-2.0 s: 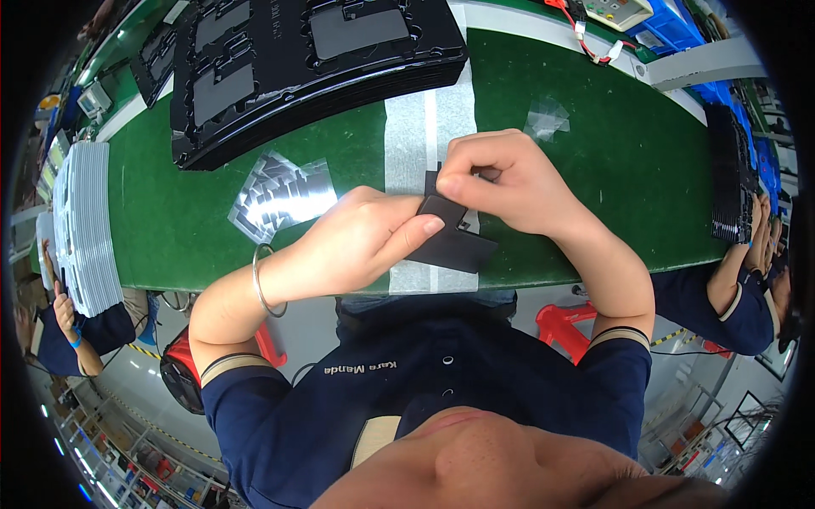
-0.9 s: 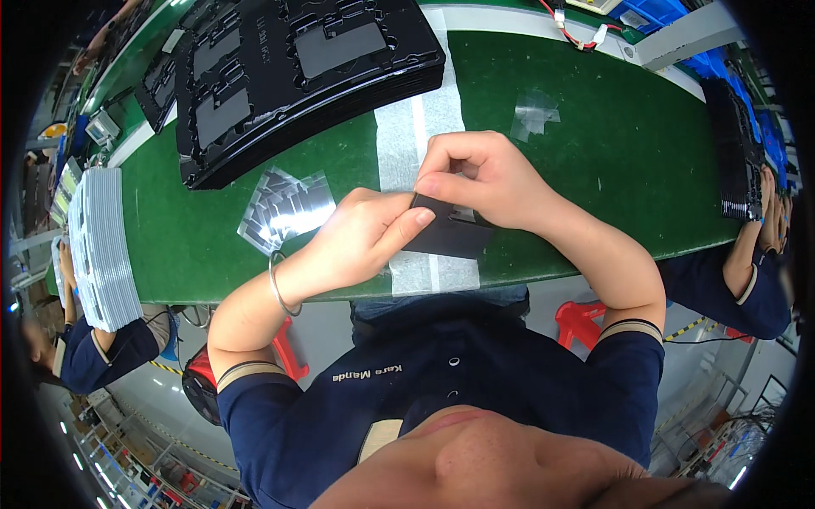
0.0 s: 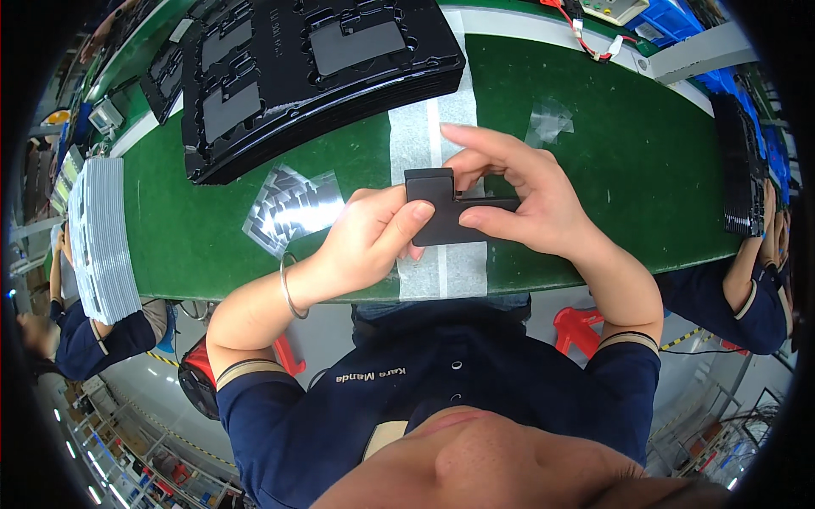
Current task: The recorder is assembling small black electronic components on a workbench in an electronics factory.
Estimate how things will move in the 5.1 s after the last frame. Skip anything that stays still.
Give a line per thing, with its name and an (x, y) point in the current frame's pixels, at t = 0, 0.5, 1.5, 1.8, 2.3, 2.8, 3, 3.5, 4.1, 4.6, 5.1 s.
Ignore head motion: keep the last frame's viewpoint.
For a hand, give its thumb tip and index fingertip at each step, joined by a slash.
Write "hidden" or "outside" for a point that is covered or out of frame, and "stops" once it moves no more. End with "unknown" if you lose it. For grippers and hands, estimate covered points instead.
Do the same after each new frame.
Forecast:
black L-shaped battery: (448, 216) (465, 246) (453, 215) (453, 214) (452, 197) (498, 204) (500, 214) (507, 220) (503, 221) stops
left hand: (430, 203)/(434, 225) (449, 228)/(434, 241) (433, 205)/(425, 230) (433, 203)/(422, 231) (430, 211)/(426, 215) (411, 261)/(433, 214) (409, 265)/(433, 216) (407, 267)/(433, 220) (416, 255)/(433, 222) stops
right hand: (463, 220)/(438, 148) (461, 171)/(453, 201) (465, 200)/(442, 162) (465, 197)/(442, 164) (492, 188)/(483, 151) (505, 263)/(496, 243) (511, 267)/(491, 208) (517, 267)/(493, 205) (515, 268)/(486, 206) (511, 269)/(482, 210) (509, 270)/(483, 209)

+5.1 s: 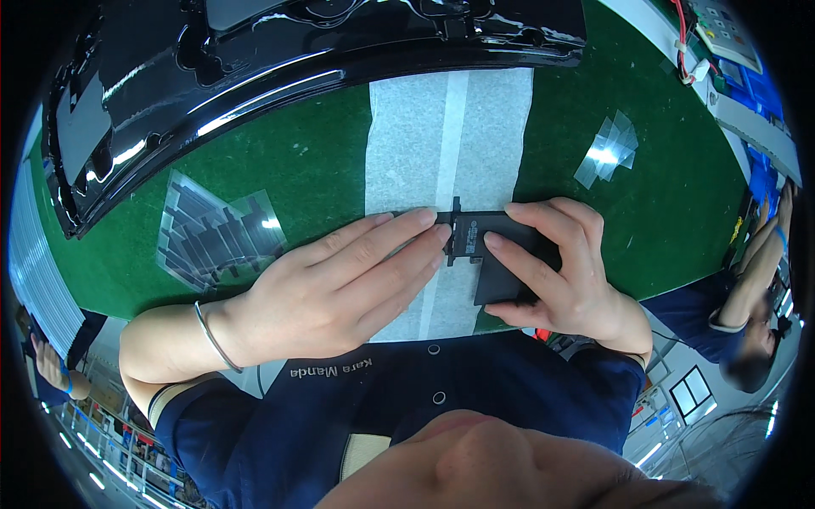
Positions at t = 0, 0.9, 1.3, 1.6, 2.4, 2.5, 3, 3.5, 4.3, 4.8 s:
black L-shaped battery: (507, 255) (507, 252) (507, 254) (526, 263) (423, 335) (433, 337) (449, 356) (482, 349) (434, 351) (435, 374)
black tabbed sticker: (451, 229) (451, 229) (451, 229) (487, 235) (455, 283) (465, 288) (491, 337) (495, 336) (448, 298) (463, 342)
clear backing film: (397, 214) hidden hidden hidden (580, 165) (614, 160) (631, 240) stops
left hand: (391, 295)/(419, 255) (391, 296)/(421, 252) (394, 294)/(426, 262) (385, 351)/(412, 338) (414, 325)/(369, 316) (420, 331)/(375, 310) (452, 364)/(458, 378) (466, 346)/(470, 383) (421, 358)/(371, 266) (429, 353)/(385, 365)
right hand: (504, 305)/(494, 242) (506, 306)/(496, 240) (508, 306)/(494, 246) (533, 262)/(545, 223) (615, 162)/(622, 176) (625, 154)/(639, 165) (466, 342)/(477, 330) (461, 323)/(483, 330) (467, 347)/(508, 316) (484, 356)/(501, 363)

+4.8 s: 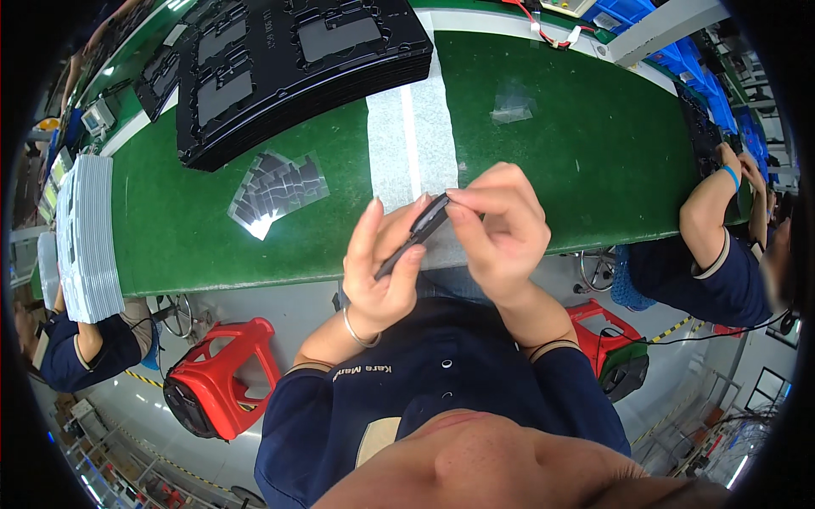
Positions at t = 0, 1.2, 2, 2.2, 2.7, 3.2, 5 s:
black L-shaped battery: (415, 234) (401, 221) (396, 217) (397, 222) (396, 213) (402, 213) outside
black tabbed sticker: (433, 211) (446, 189) (435, 188) (438, 196) (430, 178) (434, 176) hidden
left hand: (417, 246)/(369, 195) (373, 225)/(395, 209) (371, 221)/(395, 207) (374, 227)/(390, 209) (371, 219)/(395, 197) (378, 214)/(399, 193) (315, 2)/outside
right hand: (447, 209)/(453, 195) (434, 219)/(428, 180) (463, 189)/(456, 178) (444, 189)/(442, 195) (454, 160)/(441, 181) (445, 172)/(438, 181) (434, 167)/(431, 157)

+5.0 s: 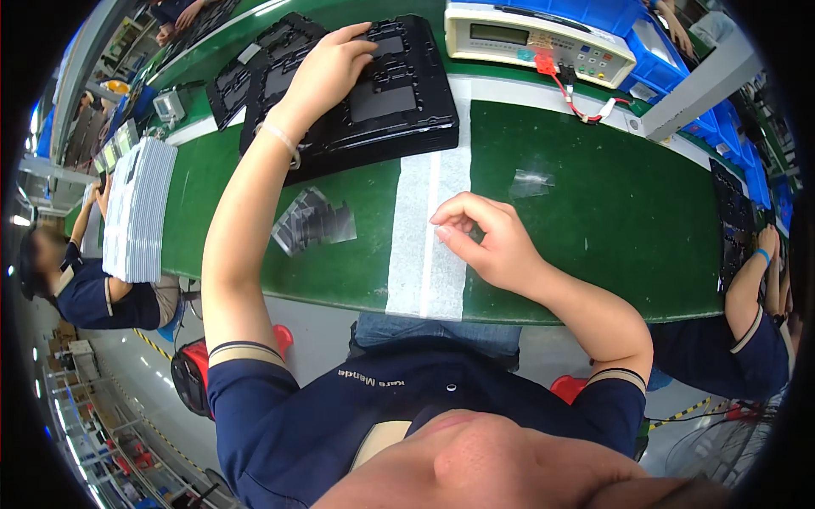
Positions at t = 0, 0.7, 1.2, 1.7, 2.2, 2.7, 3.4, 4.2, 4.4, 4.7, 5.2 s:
black L-shaped battery: hidden hidden hidden hidden (258, 67) (331, 74) (433, 239) (439, 253) (440, 252) (456, 195) (494, 249)
clear strip of black stickers: (330, 225) (340, 216) (407, 264) (414, 237) stops
clear cover film: hidden hidden (426, 255) (526, 177) hidden hidden (536, 178) stops
left hand: (368, 62)/(373, 51) (346, 232)/(339, 200) (405, 269)/(409, 239) (355, 136)/(358, 107) (278, 89)/(270, 66) (310, 70)/(310, 64) (419, 225)/(428, 245) (426, 237)/(432, 266) (420, 231)/(430, 261) (416, 215)/(427, 202) (405, 295)/(428, 253)
right hand: (442, 232)/(441, 222) (433, 233)/(428, 222) (441, 273)/(437, 265) (533, 166)/(535, 151) (510, 167)/(517, 146) (482, 168)/(484, 130) (429, 202)/(432, 213) (444, 216)/(412, 204) (450, 207)/(410, 185) (481, 207)/(479, 188) (500, 301)/(490, 255)

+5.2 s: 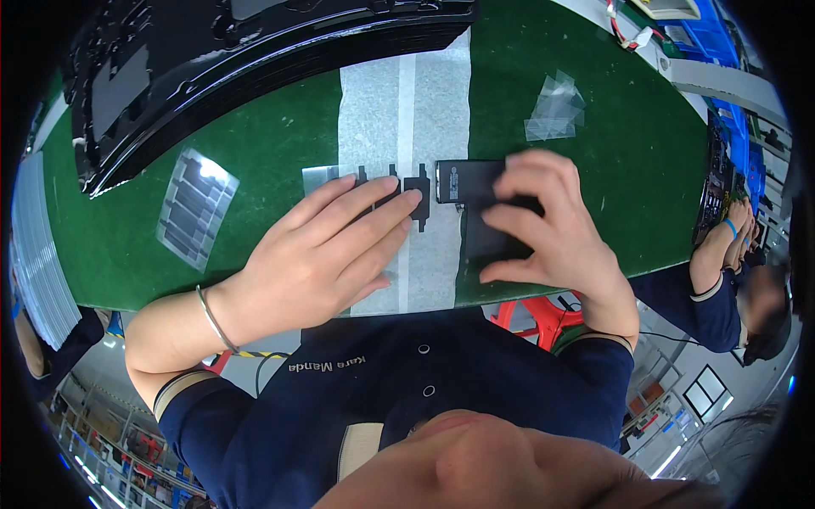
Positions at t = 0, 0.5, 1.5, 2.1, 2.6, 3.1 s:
black L-shaped battery: (490, 204) (490, 213) hidden (479, 227) (478, 226) (485, 220)
clear strip of black stickers: (369, 195) (369, 195) (369, 195) (369, 195) (369, 195) (388, 174)
left hand: (371, 285)/(397, 222) (369, 275)/(389, 235) (372, 286)/(394, 237) (372, 284)/(393, 236) (370, 283)/(392, 234) (380, 311)/(399, 296)
right hand: (497, 271)/(490, 219) (497, 270)/(474, 200) unknown

